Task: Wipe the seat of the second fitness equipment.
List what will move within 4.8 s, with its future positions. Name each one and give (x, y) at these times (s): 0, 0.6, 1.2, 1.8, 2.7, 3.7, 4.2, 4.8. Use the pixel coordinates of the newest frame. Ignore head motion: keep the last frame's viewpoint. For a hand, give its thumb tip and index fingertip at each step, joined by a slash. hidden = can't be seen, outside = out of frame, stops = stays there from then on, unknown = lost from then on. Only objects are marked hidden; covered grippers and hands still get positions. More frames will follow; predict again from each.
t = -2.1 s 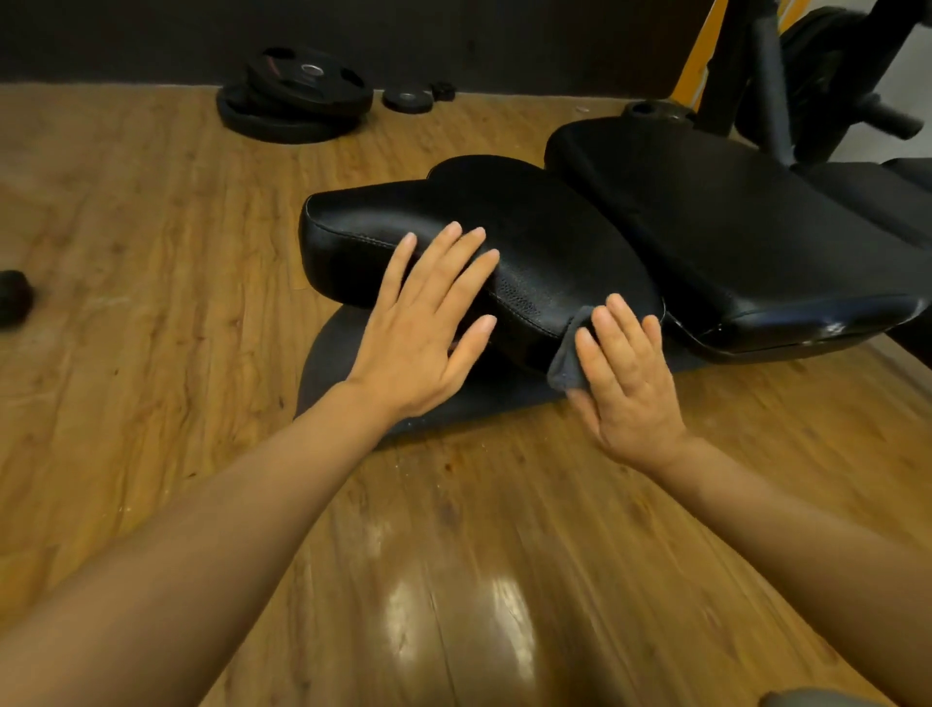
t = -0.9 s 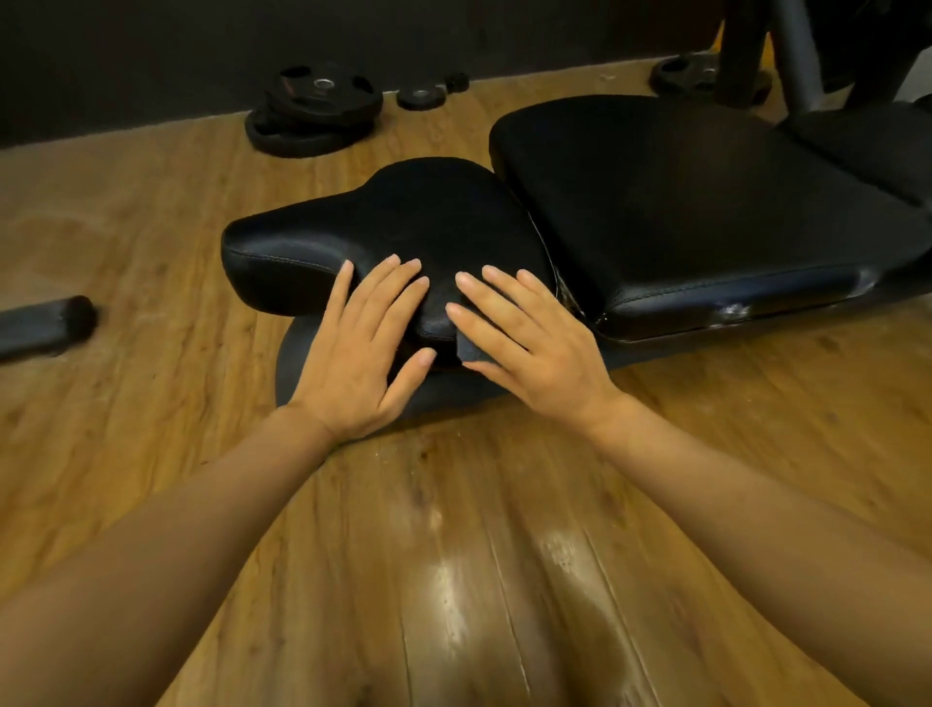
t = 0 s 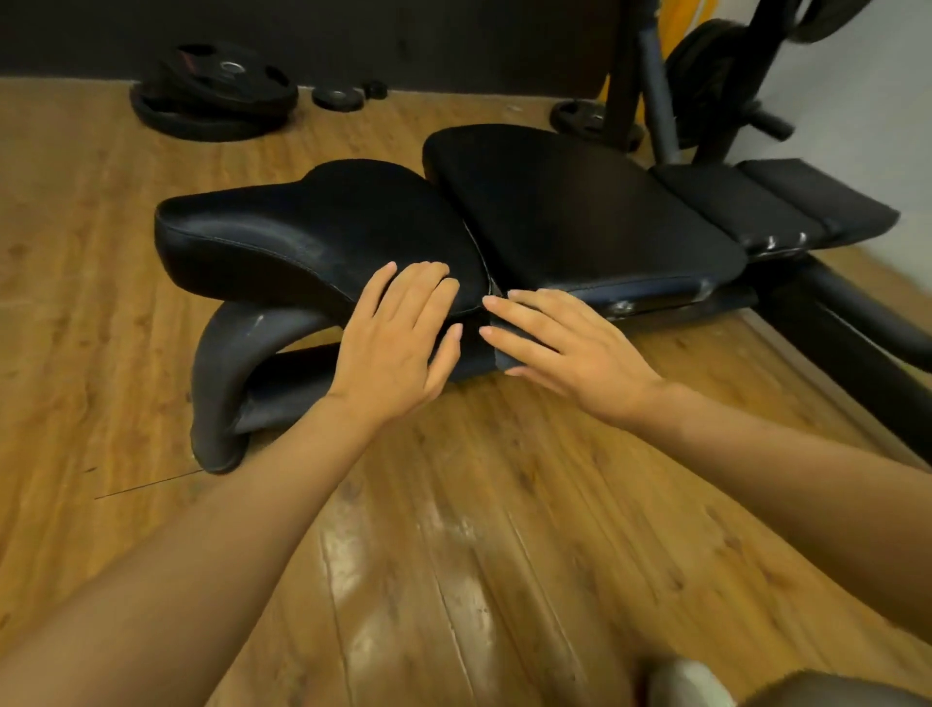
small gray-blue cleaning cloth: (505, 346) (544, 304) (560, 303) (607, 309) (660, 293) (696, 299) (705, 292) (753, 289)
left hand: (453, 318)/(444, 276) (500, 305)/(498, 268) (529, 309)/(529, 266) (539, 315)/(531, 264) (627, 305)/(621, 259) (642, 310)/(622, 265) (676, 310)/(659, 273) (760, 272)/(729, 257)
right hand: (506, 351)/(488, 315) (521, 321)/(516, 296) (538, 315)/(537, 292) (600, 314)/(614, 267) (641, 301)/(666, 266) (687, 298)/(698, 284) (700, 301)/(699, 264) (759, 296)/(730, 268)

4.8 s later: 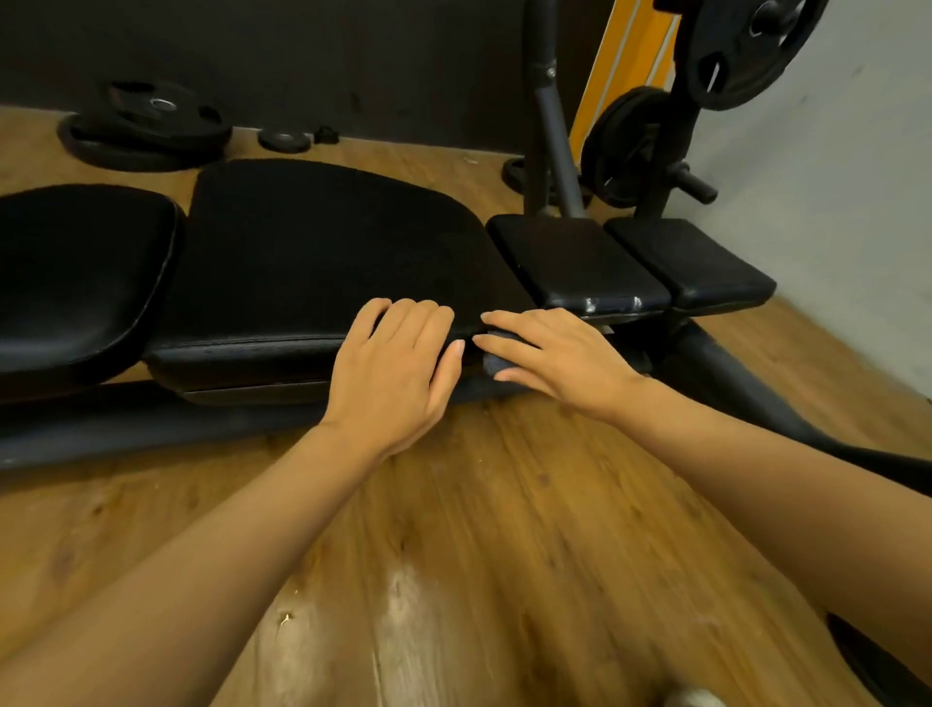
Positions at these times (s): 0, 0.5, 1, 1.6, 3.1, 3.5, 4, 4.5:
small gray-blue cleaning cloth: (498, 356) (567, 307) (568, 298) (556, 297) (663, 311) (689, 308) (699, 308) (737, 302)
left hand: (454, 335)/(442, 315) (545, 321)/(525, 304) (540, 312)/(521, 295) (536, 318)/(520, 295) (623, 311)/(606, 283) (652, 303)/(638, 278) (662, 299)/(647, 277) (664, 300)/(647, 279)
right hand: (495, 364)/(481, 329) (571, 314)/(557, 284) (567, 312)/(557, 287) (541, 312)/(534, 287) (658, 311)/(659, 280) (680, 309)/(694, 276) (687, 306)/(705, 273) (725, 304)/(747, 269)

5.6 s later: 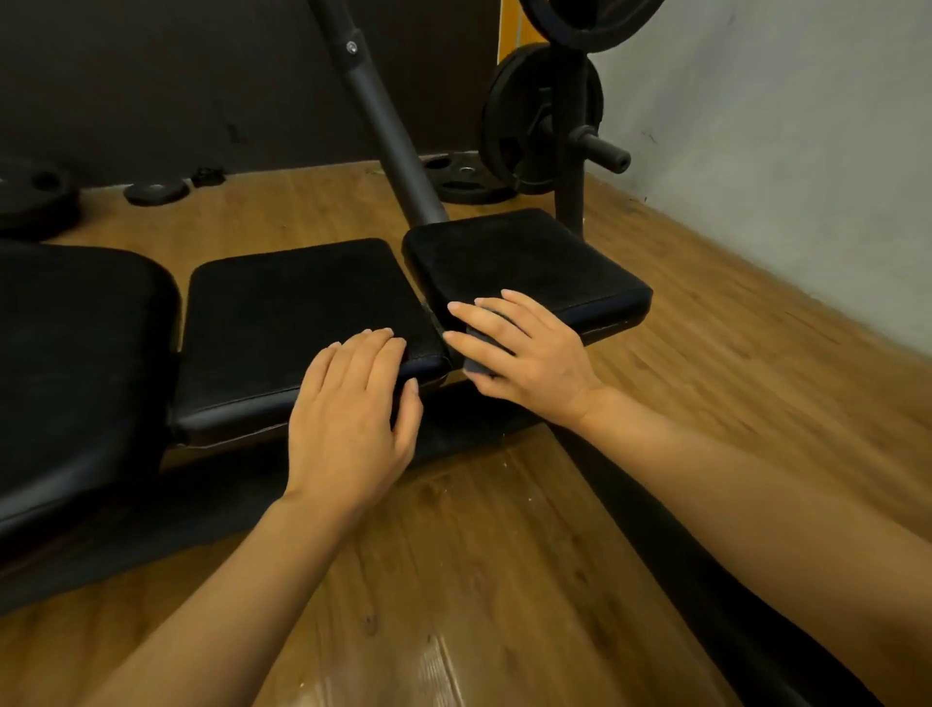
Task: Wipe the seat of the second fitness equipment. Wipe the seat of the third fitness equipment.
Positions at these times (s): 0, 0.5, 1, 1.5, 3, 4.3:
small gray-blue cleaning cloth: (479, 353) (285, 388) outside hidden hidden hidden
left hand: (411, 381)/(395, 339) (132, 435)/(120, 392) outside unknown
right hand: (466, 352)/(452, 319) (263, 398)/(244, 357) outside unknown

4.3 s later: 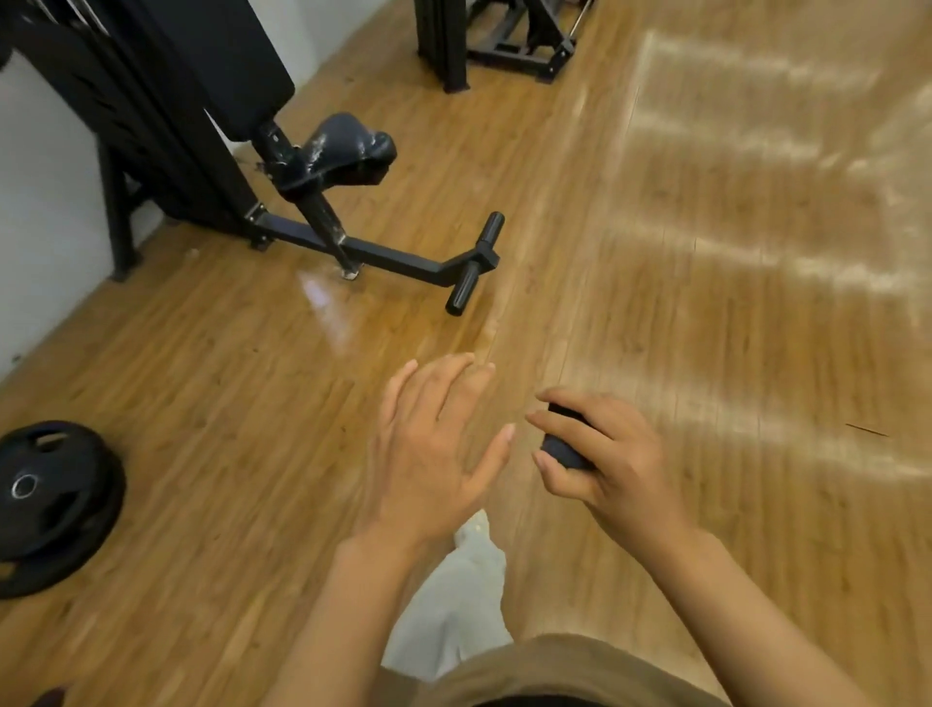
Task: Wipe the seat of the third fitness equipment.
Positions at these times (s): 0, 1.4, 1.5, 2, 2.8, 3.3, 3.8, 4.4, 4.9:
small gray-blue cleaning cloth: (568, 442) (339, 71) (337, 68) (324, 81) (282, 150) (286, 170) (290, 181) (293, 175) (288, 164)
left hand: (500, 418)/(482, 367) (295, 64)/(274, 67) (291, 66)/(270, 71) (290, 85)/(267, 89) (285, 167)/(271, 165) (291, 181)/(279, 189) (295, 184)/(283, 198) (297, 185)/(279, 181) (293, 175)/(284, 181)
right hand: (533, 435)/(533, 411) (321, 68)/(323, 71) (320, 63)/(321, 69) (309, 78)/(310, 85) (276, 146)/(278, 152) (288, 172)/(281, 179) (295, 181)/(286, 188) (298, 174)/(288, 177) (292, 162)/(287, 166)

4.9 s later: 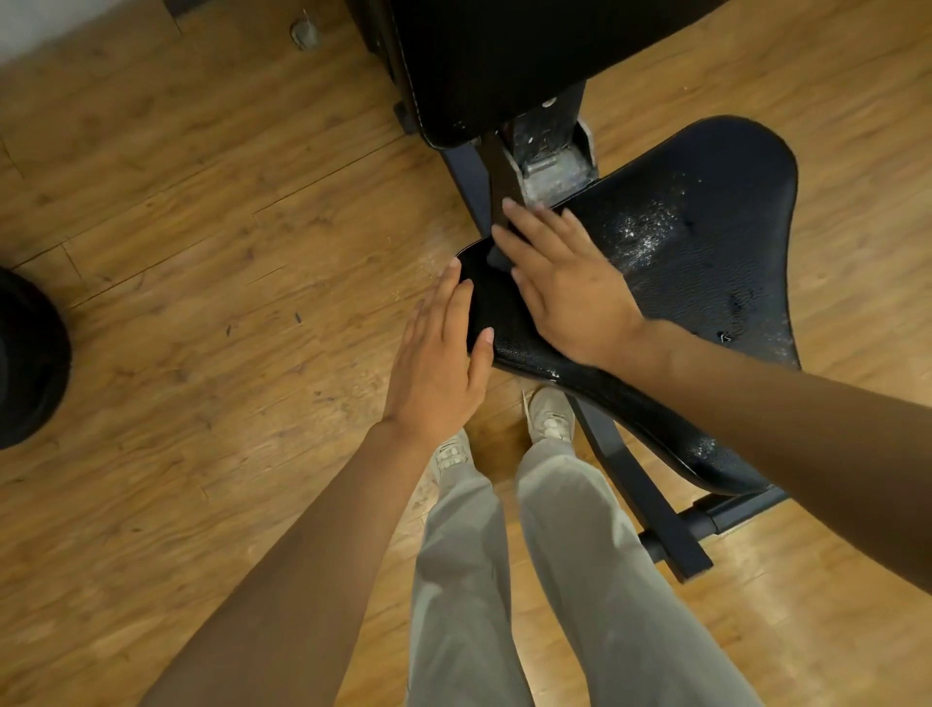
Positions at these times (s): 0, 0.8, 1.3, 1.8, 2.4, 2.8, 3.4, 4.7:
small gray-blue cleaning cloth: (505, 252) (561, 324) (572, 187) (590, 234) (596, 221) (688, 136) (744, 116) (724, 218)
left hand: (484, 324)/(462, 280) (500, 318)/(484, 272) (528, 295)/(501, 259) (533, 288)/(503, 251) (552, 257)/(523, 219) (574, 260)/(555, 220) (582, 268)/(558, 223) (583, 268)/(560, 219)
right hand: (516, 272)/(502, 236) (578, 355)/(532, 319) (587, 199)/(569, 178) (611, 245)/(580, 215) (622, 235)/(591, 206) (677, 164)/(659, 136) (736, 141)/(728, 102) (740, 231)/(702, 208)

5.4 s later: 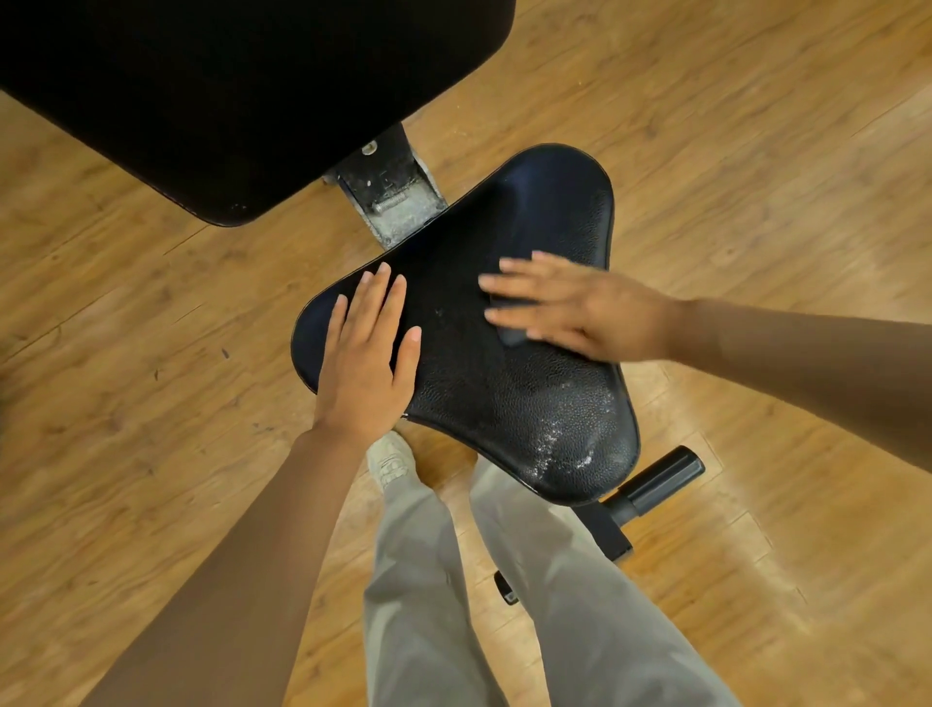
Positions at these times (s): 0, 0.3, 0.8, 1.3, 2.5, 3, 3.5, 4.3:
small gray-blue cleaning cloth: (510, 318) (488, 233) (438, 275) (454, 391) (417, 330) (401, 381) (493, 431) (530, 420)
left hand: (412, 324)/(396, 274) (407, 326)/(394, 276) (397, 336)/(389, 286) (379, 349)/(370, 297) (364, 356)/(360, 303) (352, 359)/(358, 307) (402, 390)/(371, 317) (458, 404)/(448, 344)
right hand: (523, 326)/(488, 308) (495, 251)/(473, 223) (450, 289)/(423, 263) (475, 415)/(433, 398) (427, 352)/(414, 307) (430, 427)/(381, 374) (485, 449)/(492, 397) (523, 441)/(522, 389)

